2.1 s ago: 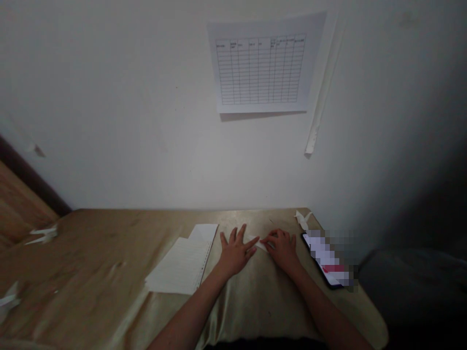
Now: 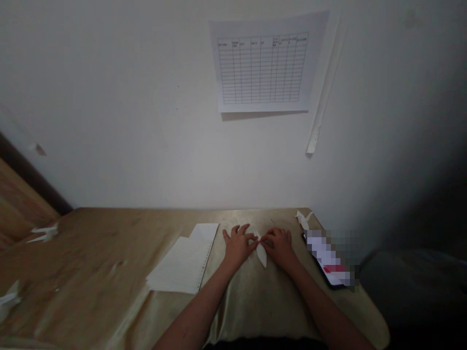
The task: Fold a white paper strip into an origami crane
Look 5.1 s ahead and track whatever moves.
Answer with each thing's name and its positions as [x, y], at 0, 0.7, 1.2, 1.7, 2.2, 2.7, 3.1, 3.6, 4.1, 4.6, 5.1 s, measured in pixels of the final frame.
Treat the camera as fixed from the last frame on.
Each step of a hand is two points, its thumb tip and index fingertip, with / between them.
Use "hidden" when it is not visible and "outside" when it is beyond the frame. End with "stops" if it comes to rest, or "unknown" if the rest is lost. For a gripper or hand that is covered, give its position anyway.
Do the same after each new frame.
left hand: [257, 242]/[257, 240] [261, 254]/[256, 238] [261, 261]/[256, 239] [259, 265]/[259, 238] [256, 261]/[258, 245] [253, 250]/[256, 247] [255, 246]/[255, 245] stops
right hand: [262, 242]/[261, 242] [263, 254]/[261, 244] [265, 266]/[261, 243] [268, 257]/[262, 245] [267, 251]/[262, 250] [266, 247]/[261, 249] [266, 245]/[262, 245] stops

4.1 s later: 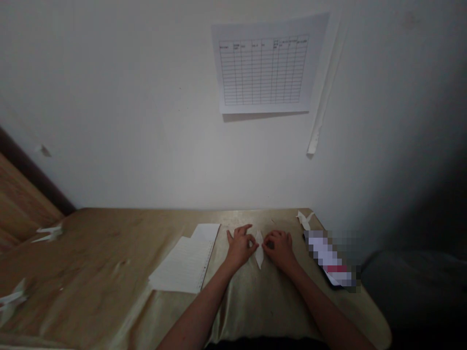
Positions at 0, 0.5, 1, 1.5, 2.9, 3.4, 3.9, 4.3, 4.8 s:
left hand: [256, 246]/[255, 247] [255, 246]/[255, 239] [256, 245]/[256, 245] [256, 246]/[257, 242] [257, 245]/[257, 232] [256, 246]/[255, 234] [257, 246]/[259, 239] stops
right hand: [264, 244]/[263, 247] [265, 244]/[264, 246] [265, 244]/[265, 245] [265, 242]/[265, 241] [264, 243]/[259, 232] [265, 242]/[264, 234] [263, 243]/[263, 241] stops

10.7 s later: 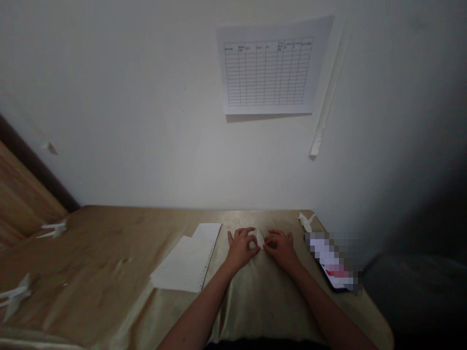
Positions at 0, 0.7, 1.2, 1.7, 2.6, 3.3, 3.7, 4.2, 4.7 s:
left hand: [258, 249]/[258, 247] [257, 246]/[257, 247] [257, 246]/[256, 245] [259, 246]/[259, 245] [259, 247]/[259, 237] [258, 247]/[254, 233] [257, 248]/[257, 238] stops
right hand: [265, 245]/[263, 246] [265, 245]/[264, 248] [266, 246]/[263, 242] [265, 244]/[261, 244] [266, 246]/[260, 236] [267, 246]/[266, 236] stops

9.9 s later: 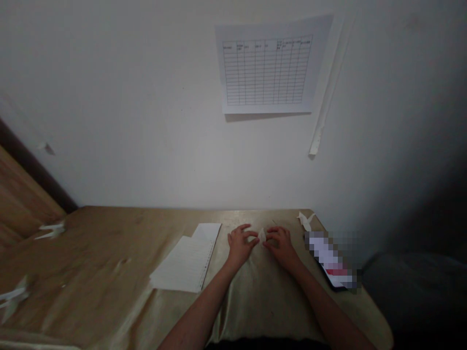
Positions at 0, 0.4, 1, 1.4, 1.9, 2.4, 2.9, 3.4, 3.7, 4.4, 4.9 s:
left hand: [256, 240]/[257, 236] [258, 241]/[259, 240] [259, 243]/[259, 238] [261, 245]/[259, 239] [257, 243]/[259, 239] [259, 245]/[258, 245] [259, 247]/[258, 239] [260, 248]/[264, 241] [261, 248]/[265, 243] [261, 248]/[261, 233] [261, 249]/[262, 247]

